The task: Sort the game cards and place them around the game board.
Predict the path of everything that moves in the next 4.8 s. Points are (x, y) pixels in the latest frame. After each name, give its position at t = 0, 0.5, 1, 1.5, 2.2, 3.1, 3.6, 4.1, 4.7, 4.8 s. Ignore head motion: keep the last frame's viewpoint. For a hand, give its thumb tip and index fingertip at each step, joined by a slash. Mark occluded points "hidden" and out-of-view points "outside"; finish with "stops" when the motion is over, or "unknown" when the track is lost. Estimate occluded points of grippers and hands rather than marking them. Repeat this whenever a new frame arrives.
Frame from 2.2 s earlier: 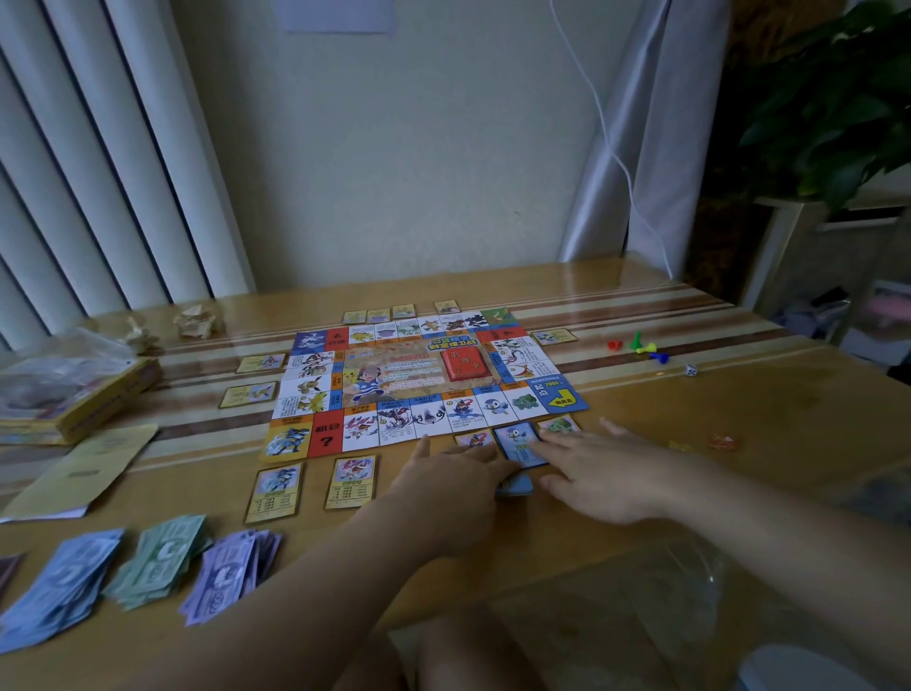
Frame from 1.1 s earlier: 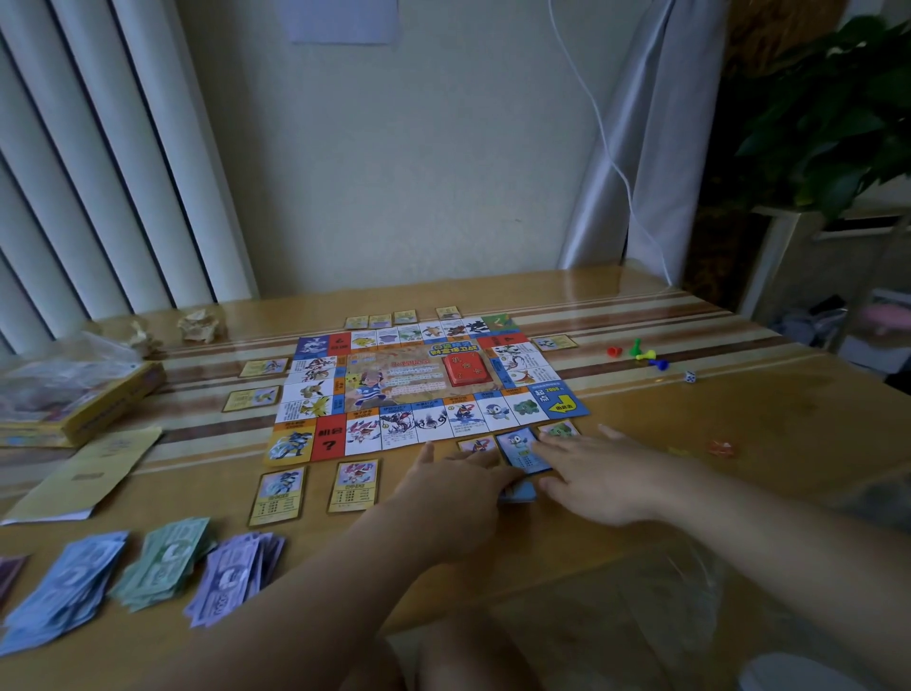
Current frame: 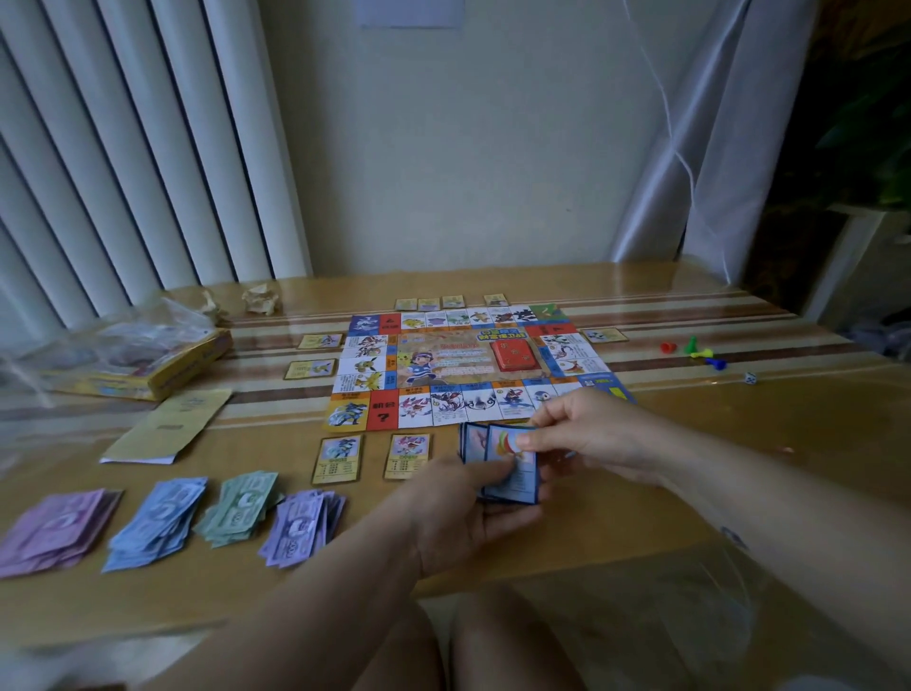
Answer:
stack of blue game cards: (491, 463) (459, 409) (490, 333) (517, 335) (536, 343) (525, 325) (508, 306) (506, 319) stops
blue card with orange and white creature: (512, 462) (508, 420) (610, 320) (631, 358) stops
blue card with pink serpent: hidden hidden hidden hidden (545, 335) (553, 312) (625, 289) (618, 339) (609, 346) (608, 347)
left hand: (521, 461)/(536, 459) (495, 432)/(501, 422) (516, 331)/(525, 340) (511, 317)/(533, 310) (549, 335)/(562, 330) (546, 331)/(550, 316) (516, 306)/(514, 301) (513, 320)/(511, 314) stops
right hand: (507, 448)/(522, 449) (503, 419)/(517, 415) (612, 324)/(605, 313) (639, 353)/(635, 339) (555, 317)/(557, 326) (568, 296)/(559, 330) (627, 302)/(616, 292) (620, 336)/(621, 327) (604, 335)/(594, 340) (605, 332)/(589, 335)

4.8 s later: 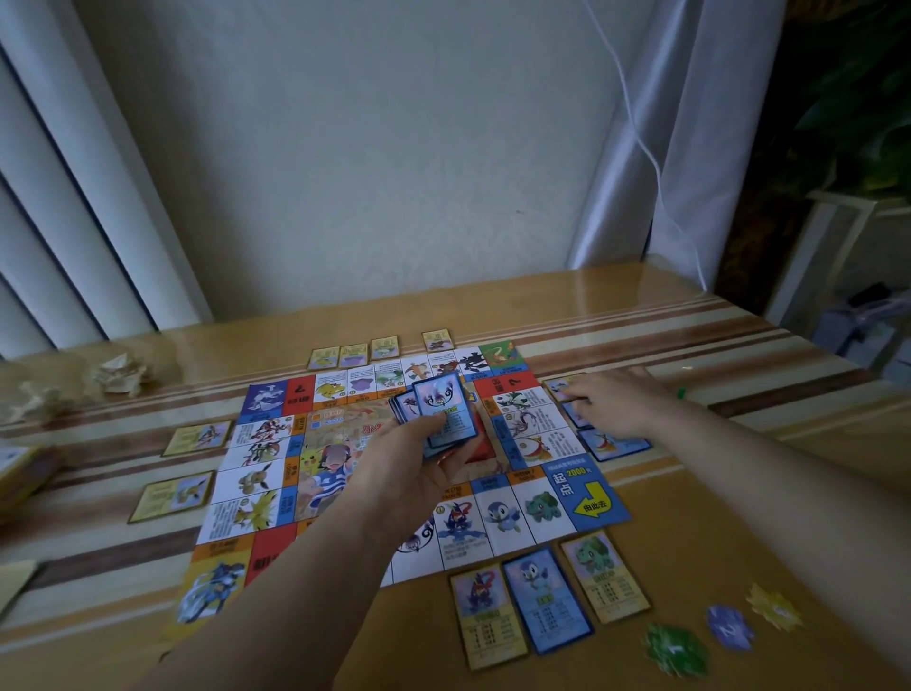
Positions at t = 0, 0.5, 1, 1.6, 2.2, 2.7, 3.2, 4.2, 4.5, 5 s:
stack of blue game cards: (438, 410) (434, 422) (349, 394) (250, 535) (272, 576) (271, 586) (231, 555) outside outside (205, 621)
blue card with black horned pattern: (446, 409) (443, 416) (408, 384) (438, 613) stops
blue card with dark winged creature: hidden hidden hidden hidden (304, 544) (336, 557) (402, 542) (375, 631) stops
left hand: (452, 415)/(448, 407) (448, 424)/(448, 411) (399, 401)/(398, 393) (275, 522)/(298, 512) (287, 591)/(324, 536) (320, 607)/(328, 560) (243, 569)/(270, 577) outside/(330, 650) outside/(330, 654) (237, 612)/(281, 584)
right hand: (574, 391)/(554, 389) (508, 363)/(502, 352) (399, 392)/(416, 377) (399, 624)/(400, 588) (374, 532)/(387, 518) (294, 552)/(322, 565) (379, 537)/(376, 524) (328, 623)/(355, 616) (325, 611)/(360, 594) (259, 523)/(277, 541)

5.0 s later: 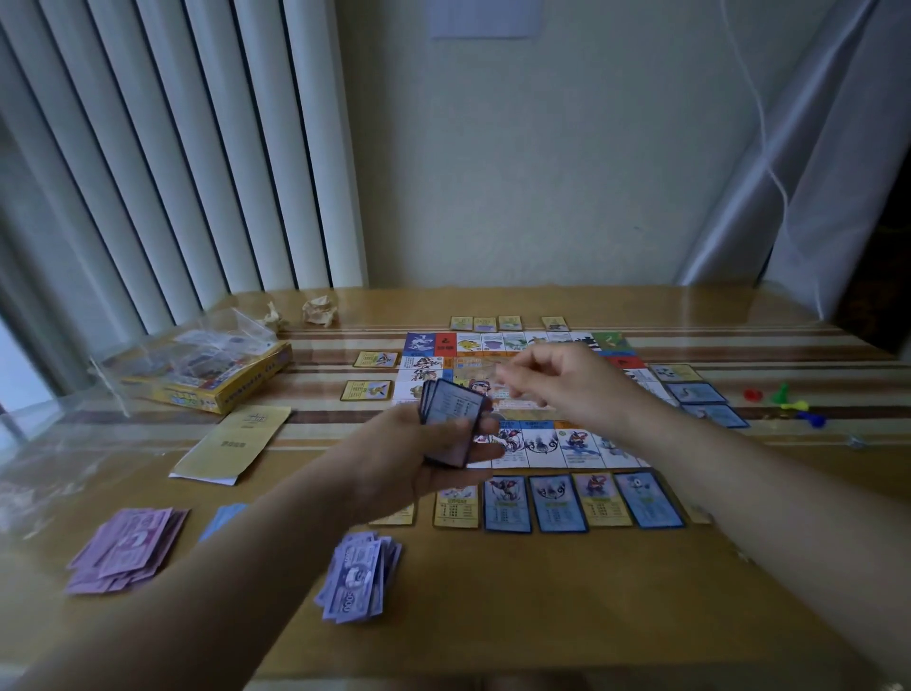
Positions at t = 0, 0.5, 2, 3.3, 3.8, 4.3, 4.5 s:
stack of blue game cards: (450, 422) (442, 417) (462, 293) hidden hidden (524, 276) (532, 294)
blue card with tan creature: (454, 423) (474, 414) (557, 296) (534, 318) stops
left hand: (470, 420)/(492, 414) (451, 396)/(499, 396) (468, 296)/(475, 294) (521, 332)/(538, 320) (521, 330)/(537, 320) (537, 284)/(549, 282) (556, 288)/(575, 285)
right hand: (492, 368)/(494, 387) (487, 388)/(496, 404) (559, 293)/(560, 272) (561, 324)/(549, 320) (560, 323)/(552, 316) (570, 244)/(558, 251) (555, 251)/(563, 258)

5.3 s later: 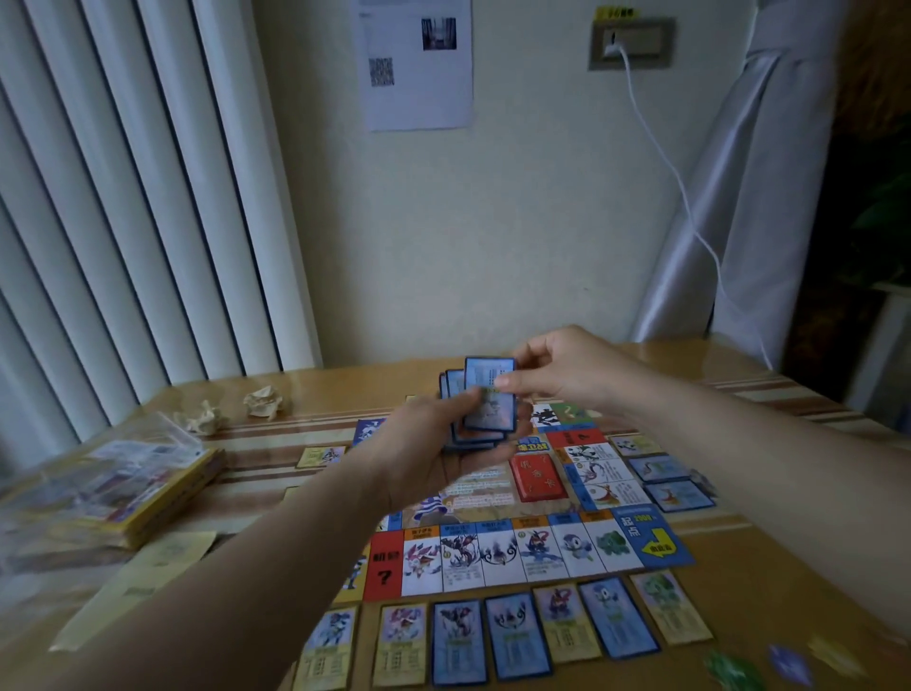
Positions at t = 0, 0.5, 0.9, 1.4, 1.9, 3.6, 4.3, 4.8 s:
stack of blue game cards: (458, 410) (447, 357) (361, 429) (231, 469) (257, 469) (302, 437) (359, 430) (387, 492)
blue card with pale creature: (490, 393) (491, 364) (486, 407) (411, 413) (441, 358) (376, 407) stops
blue card with orange bird: hidden hidden hidden hidden hidden hidden (359, 430) (405, 486)
left hand: (483, 391)/(506, 400) (477, 355)/(480, 363) (382, 420)/(391, 426) (251, 442)/(259, 441) (276, 441)/(281, 448) (284, 437)/(291, 427) (373, 411)/(385, 403) (388, 473)/(427, 461)
right hand: (491, 383)/(497, 380) (487, 357)/(487, 332) (491, 395)/(486, 379) (415, 397)/(405, 387) (449, 362)/(453, 347) (380, 392)/(377, 385) (365, 394)/(370, 396) (407, 454)/(422, 459)

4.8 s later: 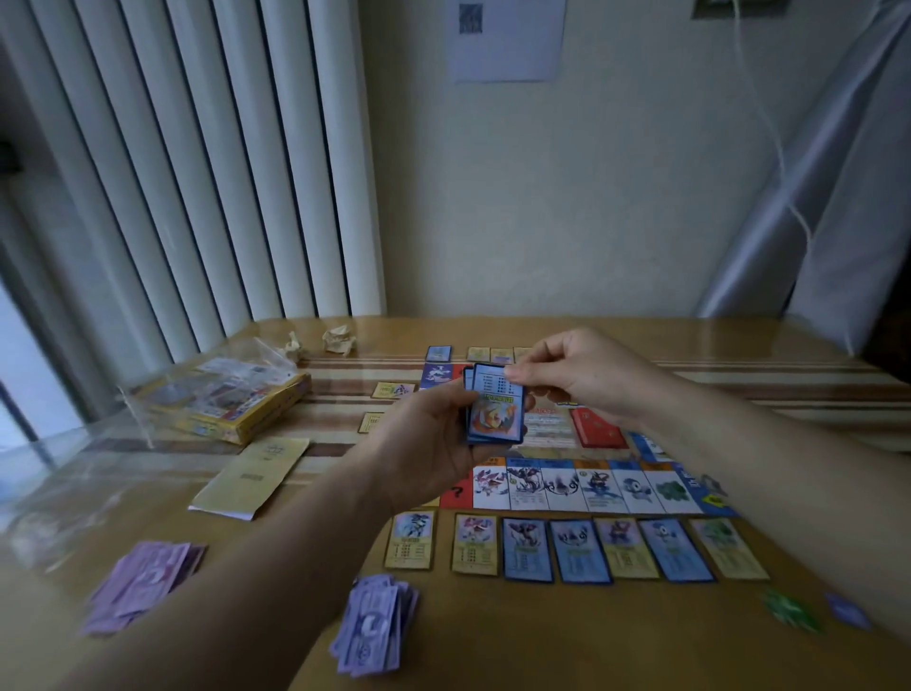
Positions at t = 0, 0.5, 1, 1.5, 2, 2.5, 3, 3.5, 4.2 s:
stack of blue game cards: (481, 406) (485, 282) (484, 318) (441, 315) (451, 350) (464, 387) (422, 329) hidden hidden
blue card with orange bird: (497, 403) (505, 280) (515, 318) (491, 312) (603, 323) (666, 384) (653, 294) (658, 315) (623, 352)
blue card with black creature: hidden hidden hidden (441, 315) (451, 350) hidden hidden hidden hidden
left hand: (484, 389)/(518, 384) (501, 278)/(523, 256) (502, 316)/(514, 303) (457, 305)/(464, 288) (465, 339)/(479, 302) (484, 359)/(497, 369) (440, 324)/(451, 334) (529, 349)/(527, 362) (550, 393)/(553, 381)
right hand: (499, 377)/(513, 382) (504, 257)/(523, 263) (517, 301)/(533, 299) (497, 301)/(500, 289) (595, 307)/(588, 301) (661, 377)/(664, 359) (657, 289)/(663, 269) (663, 309)/(662, 299) (630, 346)/(621, 339)

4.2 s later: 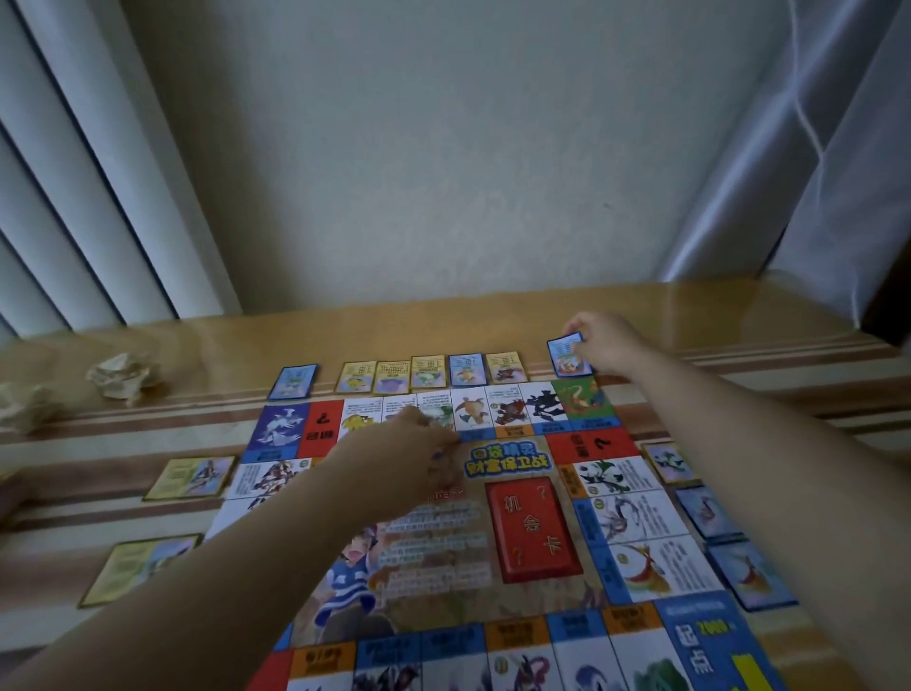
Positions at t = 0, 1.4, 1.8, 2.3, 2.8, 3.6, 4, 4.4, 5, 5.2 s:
stack of blue game cards: hidden (334, 458) (435, 411) (485, 339) hidden hidden hidden (518, 345) (325, 640) outside
blue card with black creature: hidden (388, 412) (469, 387) (557, 338) (540, 360) stops
blue card with multicolored creature: hidden hidden hidden hidden hidden hidden hidden (520, 339) (411, 585) outside
left hand: (455, 460)/(464, 428) (341, 416)/(420, 403) (472, 395)/(488, 390) (489, 335)/(491, 326) (487, 390)/(522, 367) (520, 392)/(554, 363) (521, 392)/(549, 373) (537, 348)/(549, 327) (360, 574)/(497, 539) (293, 664)/(346, 669)
right hand: (579, 343)/(567, 332) (367, 389)/(401, 429) (465, 387)/(494, 389) (559, 324)/(567, 310) (536, 346)/(543, 333) (574, 363)/(559, 355) (584, 373)/(568, 354) (583, 315)/(567, 313) (422, 554)/(461, 568) (314, 652)/(370, 654)

